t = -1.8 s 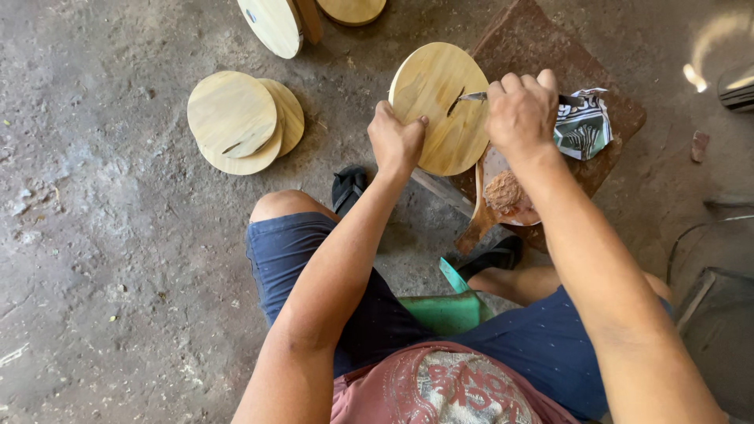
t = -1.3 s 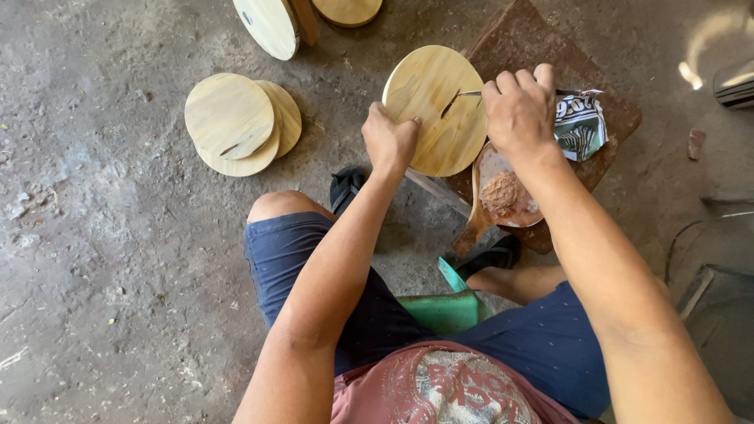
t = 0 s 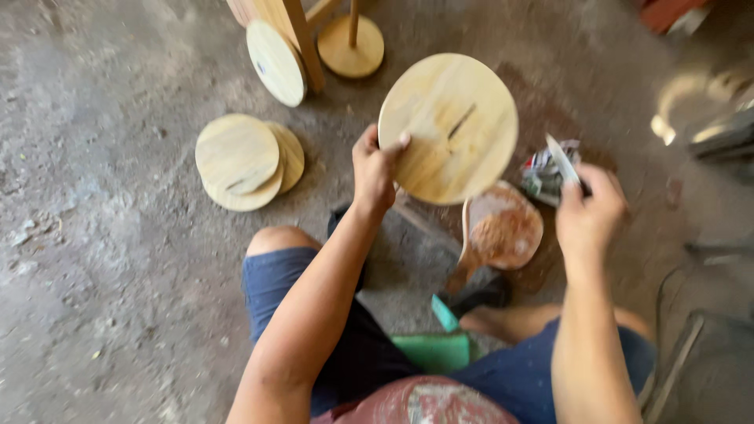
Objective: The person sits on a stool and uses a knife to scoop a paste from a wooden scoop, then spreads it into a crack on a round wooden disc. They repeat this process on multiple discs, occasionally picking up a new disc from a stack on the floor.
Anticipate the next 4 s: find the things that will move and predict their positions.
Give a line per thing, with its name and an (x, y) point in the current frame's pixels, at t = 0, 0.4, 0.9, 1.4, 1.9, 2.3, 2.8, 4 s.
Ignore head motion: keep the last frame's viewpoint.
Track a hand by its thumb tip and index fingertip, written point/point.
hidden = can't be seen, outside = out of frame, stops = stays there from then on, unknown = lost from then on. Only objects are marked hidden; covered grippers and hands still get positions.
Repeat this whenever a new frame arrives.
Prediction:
round wooden disc with crack: (448, 128) (468, 144) (468, 158) (447, 156) (434, 163) (367, 112) (467, 117) outside
knife: (570, 173) (592, 191) (521, 170) (597, 144) (588, 202) (584, 230) (618, 245) outside
left hand: (408, 134)/(405, 125) (398, 136)/(402, 122) (415, 135)/(414, 135) (407, 133)/(401, 139) (405, 146)/(393, 157) (333, 104)/(329, 111) (417, 121)/(415, 114) outside
right hand: (574, 181)/(575, 169) (619, 202)/(609, 189) (528, 185)/(498, 166) (592, 167)/(584, 148) (474, 218)/(464, 208) (590, 237)/(591, 229) (608, 254)/(616, 247) outside

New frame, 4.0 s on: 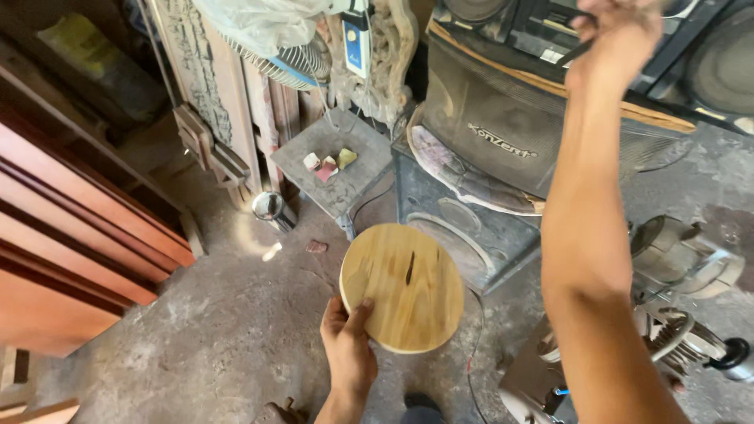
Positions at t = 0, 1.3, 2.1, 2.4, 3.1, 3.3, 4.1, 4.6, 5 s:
round wooden disc with crack: (402, 287) outside outside outside outside stops
knife: (584, 45) outside outside outside (273, 377) (275, 390) (245, 423) (247, 397) (215, 304)
crumpled calendar paper: outside outside outside outside outside (252, 402) (201, 333) (201, 333) (183, 327)
left hand: (366, 300)/(362, 294) outside outside outside outside outside outside outside outside
right hand: outside outside outside outside (277, 387)/(280, 375) (284, 393)/(282, 384) outside (250, 401)/(252, 406) (216, 321)/(215, 309)

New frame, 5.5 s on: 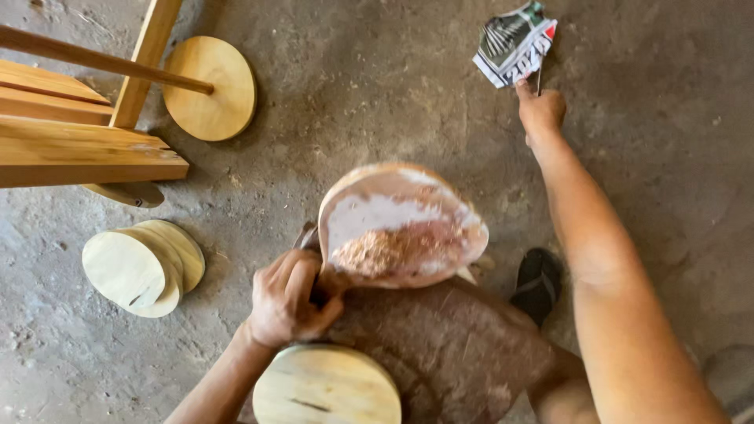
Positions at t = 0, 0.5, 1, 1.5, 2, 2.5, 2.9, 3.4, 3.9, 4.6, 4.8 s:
knife: (538, 85) (673, 137) (559, 352) outside outside outside (388, 413) (422, 383) (423, 378) (557, 365) (560, 344)
wooden scoop with paste: (398, 230) (373, 371) outside outside outside outside outside outside outside outside outside
crumpled calendar paper: (515, 46) (606, 129) (489, 354) outside stops
low brown wooden table: (406, 353) (406, 353) (406, 353) (406, 353) (406, 353) (406, 353) (406, 353) (406, 353) (406, 353) (447, 260) (454, 251)
left hand: (334, 285)/(317, 276) (339, 314)/(318, 305) outside outside/(277, 421) (329, 401)/(331, 385) (336, 417)/(337, 399) (336, 416)/(339, 402) (298, 375)/(299, 358) (313, 396)/(315, 374) (354, 350)/(358, 341) (358, 377)/(362, 370)
right hand: (518, 81)/(524, 99) (613, 155)/(618, 152) (520, 351)/(533, 357) outside outside outside outside/(400, 420) (440, 403)/(421, 388) (441, 395)/(419, 379) (559, 366)/(548, 366) (560, 348)/(547, 348)

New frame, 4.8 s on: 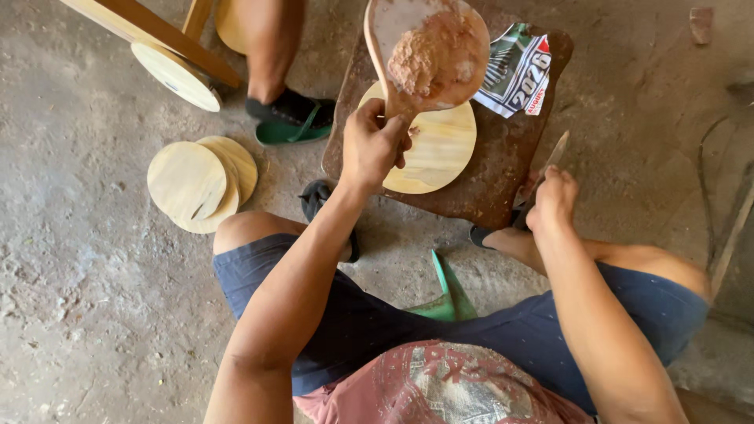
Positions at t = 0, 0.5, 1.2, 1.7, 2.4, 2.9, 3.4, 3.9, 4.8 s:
knife: (550, 165) (581, 161) (637, 155) (485, 196) (486, 194) (506, 173) (481, 204) (470, 205) (500, 184)
wooden scoop with paste: (424, 53) (387, 28) (425, 60) (444, 101) (445, 105) (446, 105) (447, 101) (446, 99) (446, 110)
low brown wooden table: (448, 112) (450, 113) (475, 157) stops
left hand: (404, 115)/(404, 121) (372, 97)/(377, 98) (417, 109)/(412, 109) (419, 139)/(415, 144) stops
right hand: (551, 167)/(541, 174) (528, 170)/(519, 179) (641, 158)/(631, 162) (497, 207)/(484, 193) (503, 204)/(483, 192) (511, 178)/(499, 173) (494, 211)/(477, 199) (481, 212)/(467, 200) (534, 197)/(502, 188)

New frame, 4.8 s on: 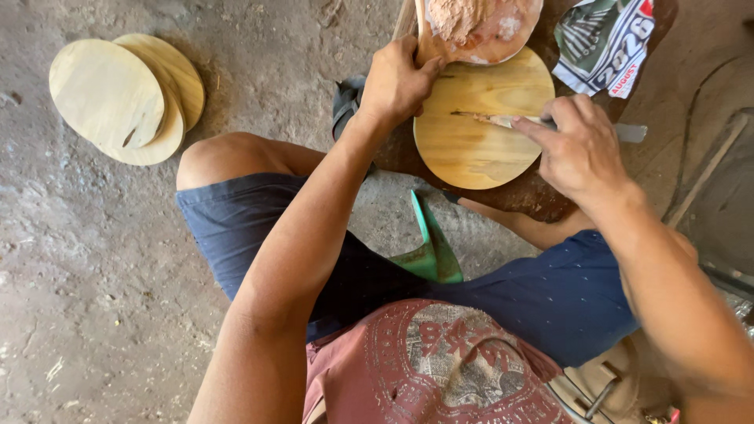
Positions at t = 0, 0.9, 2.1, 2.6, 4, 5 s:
knife: (518, 122) (491, 139) (505, 126) (508, 128) (506, 103) (463, 131)
wooden scoop with paste: (476, 20) (479, 12) (476, 21) (477, 17) (473, 9) outside
left hand: (443, 58)/(422, 68) (444, 55)/(427, 64) (444, 55)/(426, 65) (442, 55)/(425, 67) (439, 58)/(423, 67) (411, 5)/(389, 20)
right hand: (554, 141)/(520, 128) (504, 151)/(496, 135) (515, 140)/(501, 120) (523, 139)/(509, 122) (512, 109)/(499, 100) (464, 156)/(464, 126)

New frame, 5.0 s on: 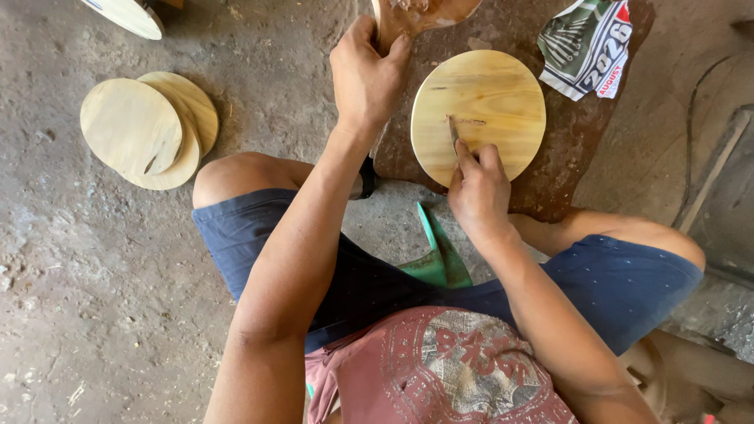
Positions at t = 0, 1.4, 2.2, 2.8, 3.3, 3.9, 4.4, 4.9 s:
knife: (457, 145) (490, 95) (479, 96) (487, 98) (461, 117) (468, 105) (515, 120) (505, 126)
wooden scoop with paste: (418, 9) (472, 8) outside outside outside outside outside (427, 2)
left hand: (402, 34)/(382, 48) (425, 80)/(415, 81) (377, 43)/(370, 57) (383, 44)/(374, 53) (386, 43)/(376, 49) (386, 48)/(378, 52) (394, 53)/(385, 61) (398, 54)/(387, 60)
right hand: (459, 168)/(458, 141) (503, 103)/(490, 86) (491, 106)/(475, 94) (497, 108)/(480, 93) (477, 126)/(461, 107) (473, 125)/(466, 102) (527, 133)/(513, 119) (516, 136)/(500, 124)

